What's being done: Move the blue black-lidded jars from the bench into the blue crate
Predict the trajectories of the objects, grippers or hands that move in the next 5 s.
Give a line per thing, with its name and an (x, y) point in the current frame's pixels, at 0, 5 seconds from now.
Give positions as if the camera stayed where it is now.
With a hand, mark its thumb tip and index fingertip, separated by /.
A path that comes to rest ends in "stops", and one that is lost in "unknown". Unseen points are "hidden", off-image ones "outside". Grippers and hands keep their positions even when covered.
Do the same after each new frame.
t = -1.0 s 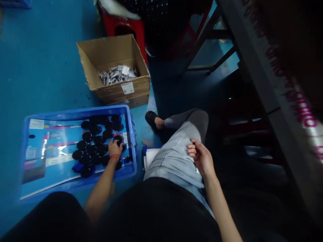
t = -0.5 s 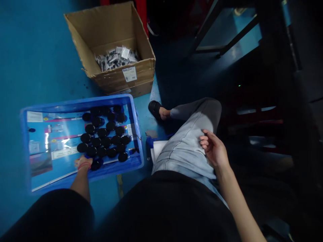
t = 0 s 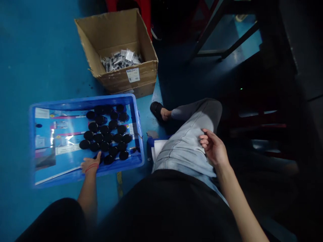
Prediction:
right hand: (206, 128)/(202, 130) outside

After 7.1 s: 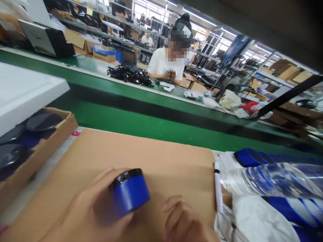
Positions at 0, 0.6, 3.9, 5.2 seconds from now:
blue jar with black lid: (130, 192) (136, 224) hidden (108, 227)
left hand: (128, 198)/(134, 174) (127, 229)/(138, 194) unknown
right hand: outside (150, 200)/(143, 198) (268, 218)/outside (282, 169)/outside

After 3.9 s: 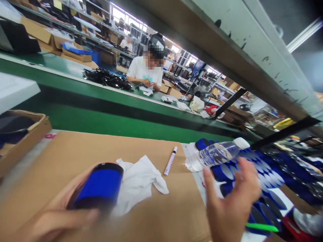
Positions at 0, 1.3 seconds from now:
right hand: (196, 171)/(228, 158) (211, 146)/(246, 149)

